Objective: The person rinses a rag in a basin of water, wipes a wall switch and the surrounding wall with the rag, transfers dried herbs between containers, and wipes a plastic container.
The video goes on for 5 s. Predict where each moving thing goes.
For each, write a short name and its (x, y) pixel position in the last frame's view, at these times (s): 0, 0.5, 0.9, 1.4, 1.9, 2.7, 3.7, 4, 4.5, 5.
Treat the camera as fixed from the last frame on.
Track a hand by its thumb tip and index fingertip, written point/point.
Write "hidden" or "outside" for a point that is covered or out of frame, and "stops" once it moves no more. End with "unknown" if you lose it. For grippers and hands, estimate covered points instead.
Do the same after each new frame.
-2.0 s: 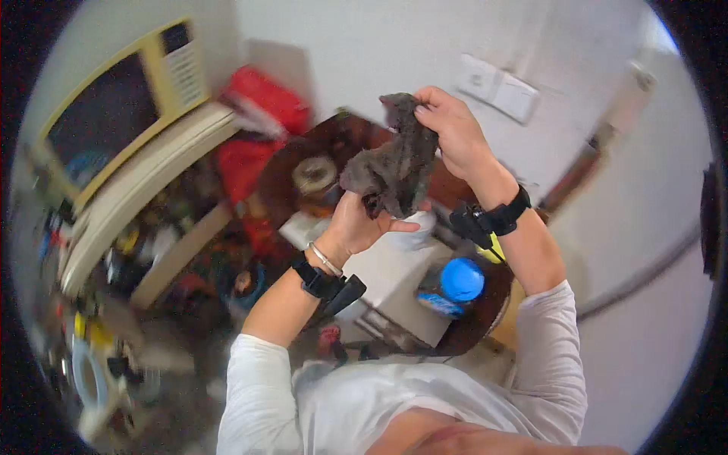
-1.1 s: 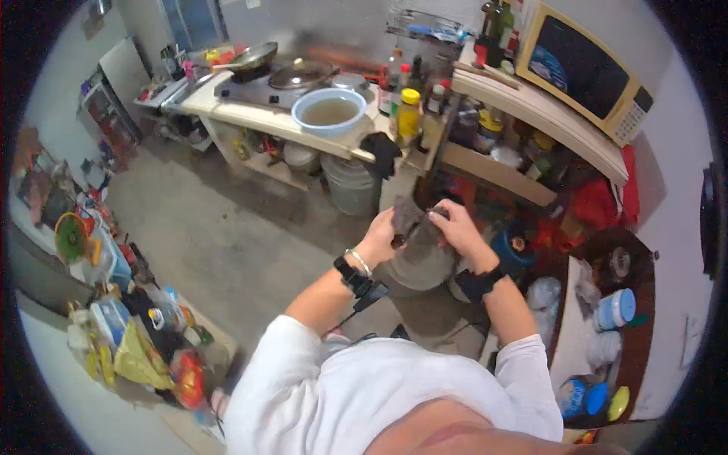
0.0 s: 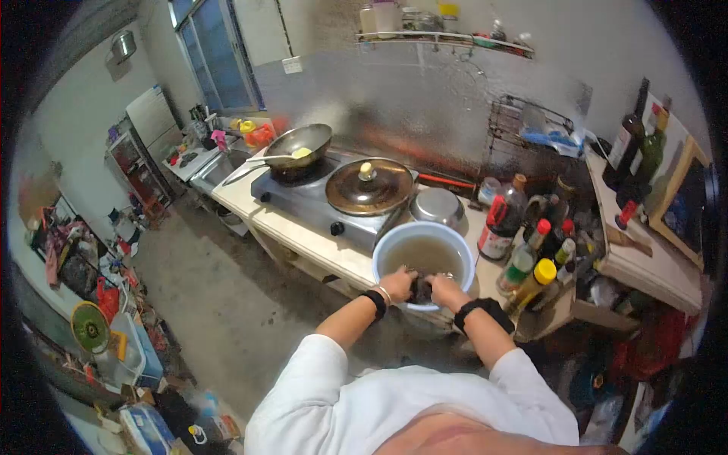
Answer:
dark gray rag: (421, 290) (422, 297) (430, 283) (423, 288) (428, 279) (425, 275) (414, 277) (424, 274) (418, 273) (425, 245)
left hand: (408, 292)/(416, 275) (414, 299)/(419, 297) (421, 294)/(430, 270) (423, 282)/(427, 279) (415, 287)/(425, 276) (423, 274)/(428, 276) (418, 259)/(425, 263) (416, 270)/(417, 264) (414, 286)/(422, 257) (423, 231)/(430, 226)
right hand: (434, 289)/(426, 283) (429, 298)/(431, 294) (433, 285)/(444, 277) (425, 272)/(429, 272) (424, 271)/(439, 268) (432, 266)/(434, 270) (420, 255)/(427, 254) (440, 272)/(445, 271) (423, 267)/(423, 272) (438, 243)/(428, 245)

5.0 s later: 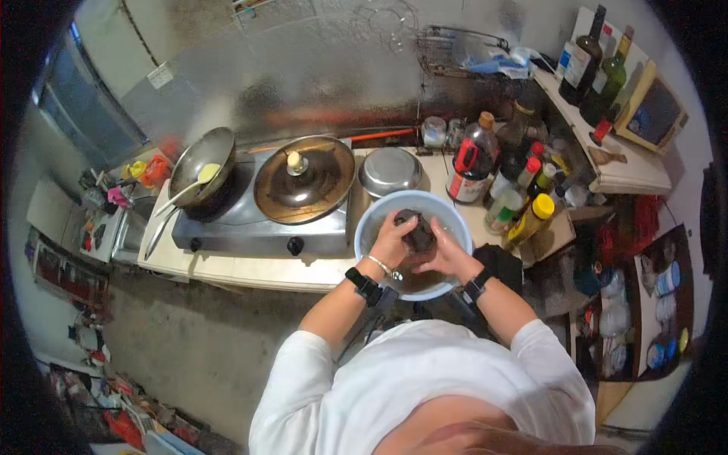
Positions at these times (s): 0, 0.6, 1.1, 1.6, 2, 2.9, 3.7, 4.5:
dark gray rag: (416, 231) (421, 258) (408, 240) (433, 250) (457, 259) (616, 417) hidden hidden
left hand: (412, 219)/(413, 207) (424, 225)/(431, 215) (402, 212)/(406, 211) (401, 216)/(399, 215) (446, 271)/(448, 261) (621, 388)/(625, 382) unknown
right hand: (430, 222)/(415, 227) (415, 248)/(408, 239) (404, 256)/(404, 251) (393, 258)/(401, 256) (458, 274)/(461, 252) (622, 421)/(617, 417) unknown

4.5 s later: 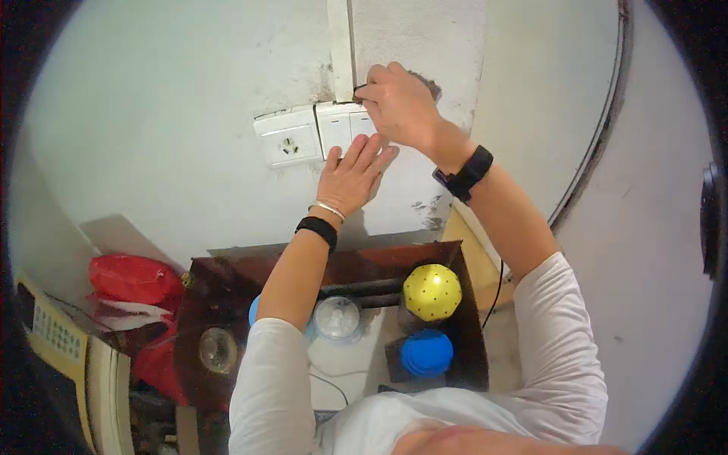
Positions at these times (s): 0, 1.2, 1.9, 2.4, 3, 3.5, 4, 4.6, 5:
dark gray rag: (412, 88) (399, 113) (360, 93) (390, 128) (394, 137) (365, 116) (348, 120) (336, 138) (300, 149)
left hand: (375, 171)/(388, 150) (370, 194)/(389, 152) (347, 204)/(364, 163) (349, 202)/(367, 163) (351, 200)/(366, 164) (354, 198)/(365, 166) (351, 199)/(363, 166) (347, 207)/(354, 179) (360, 201)/(358, 167)
right hand: (371, 100)/(360, 94) (392, 99)/(378, 98) (375, 104)/(362, 89) (381, 122)/(372, 113) (392, 122)/(384, 112) (372, 149)/(354, 127) (358, 153)/(335, 132) (332, 174)/(305, 156) (260, 170)/(244, 158)

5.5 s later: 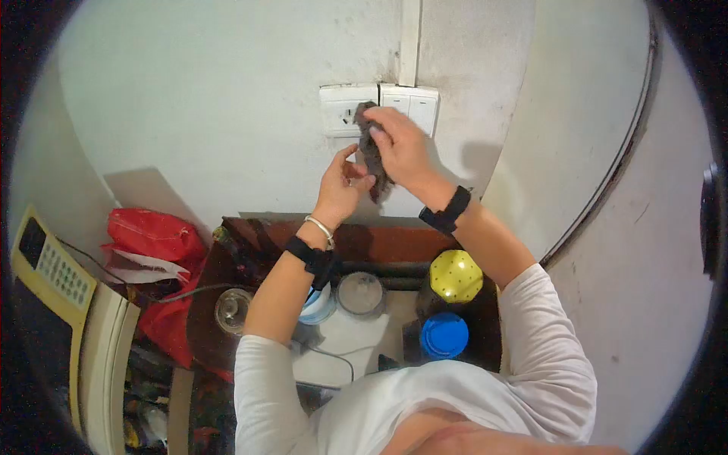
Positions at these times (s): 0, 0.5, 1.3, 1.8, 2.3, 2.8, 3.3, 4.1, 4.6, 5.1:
dark gray rag: (371, 148) (400, 169) (348, 139) (370, 126) (358, 146) (330, 127) (340, 140) (365, 177) (364, 169) (352, 155)
left hand: (369, 176)/(359, 152) (398, 223)/(389, 183) (347, 123)/(338, 106) (369, 117)/(373, 102) (357, 109)/(370, 99) (328, 102)/(333, 89) (337, 111)/(344, 100) (356, 147)/(361, 140) (343, 121)/(342, 121) (344, 109)/(338, 109)
right hand: (376, 131)/(370, 114) (412, 113)/(418, 117) (472, 79)/(477, 76) (470, 84)/(474, 79) (470, 81)/(475, 77) (467, 83)/(473, 75) stops

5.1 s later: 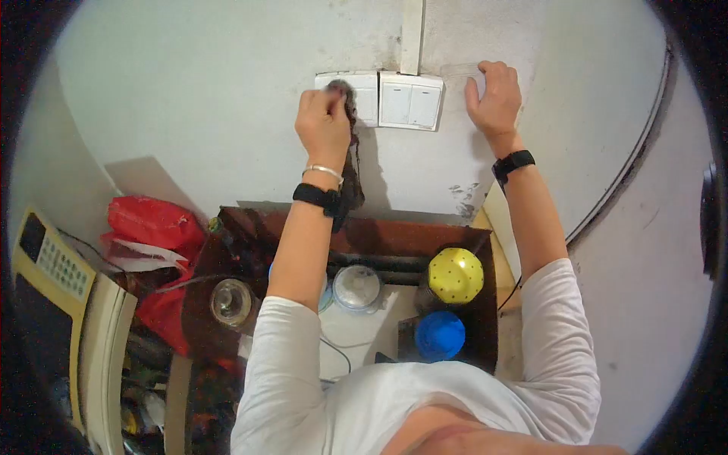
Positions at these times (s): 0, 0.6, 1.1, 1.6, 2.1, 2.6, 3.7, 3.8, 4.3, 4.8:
dark gray rag: (349, 148) (353, 155) (360, 161) (355, 166) (359, 166) (361, 162) (367, 164) (358, 170) (346, 164) (338, 159)
left hand: (341, 99)/(335, 99) (343, 101)/(335, 106) (345, 107)/(340, 111) (340, 114)/(334, 118) (341, 110)/(337, 117) (344, 112)/(342, 123) (348, 115)/(345, 124) (335, 122)/(333, 130) (330, 117)/(326, 124) (315, 97)/(313, 104)

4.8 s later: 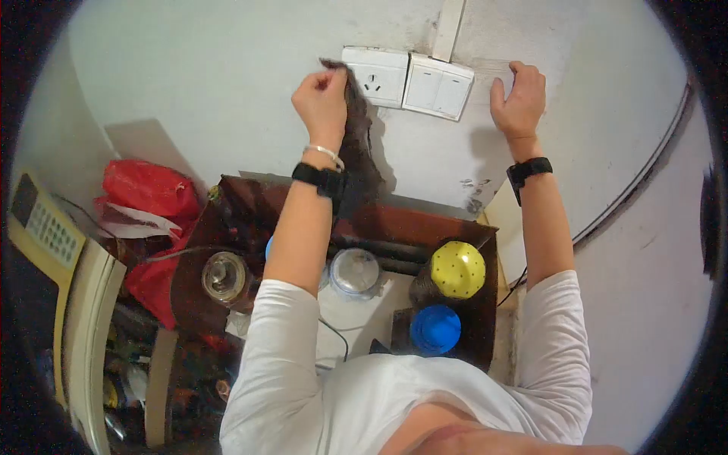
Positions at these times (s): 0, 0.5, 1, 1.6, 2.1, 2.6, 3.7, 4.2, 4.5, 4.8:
dark gray rag: (356, 136) (360, 135) (402, 126) (426, 151) (439, 129) (438, 156) (440, 148) (435, 153) (437, 152) (451, 161)
left hand: (341, 70)/(337, 78) (346, 83)/(346, 90) (396, 105)/(393, 110) (405, 113)/(401, 115) (397, 135)/(414, 109) (382, 135)/(403, 118) (398, 140)/(419, 112) (397, 143)/(422, 112) (399, 141)/(425, 110) (402, 150)/(433, 117)
right hand: (499, 80)/(511, 65) (499, 81)/(511, 66) (497, 82)/(509, 65) (472, 125)/(479, 103) (435, 88)/(432, 62) (437, 149)/(425, 127) (442, 123)/(434, 106) (454, 123)/(459, 119) (451, 125)/(459, 118) (464, 133)/(468, 120)

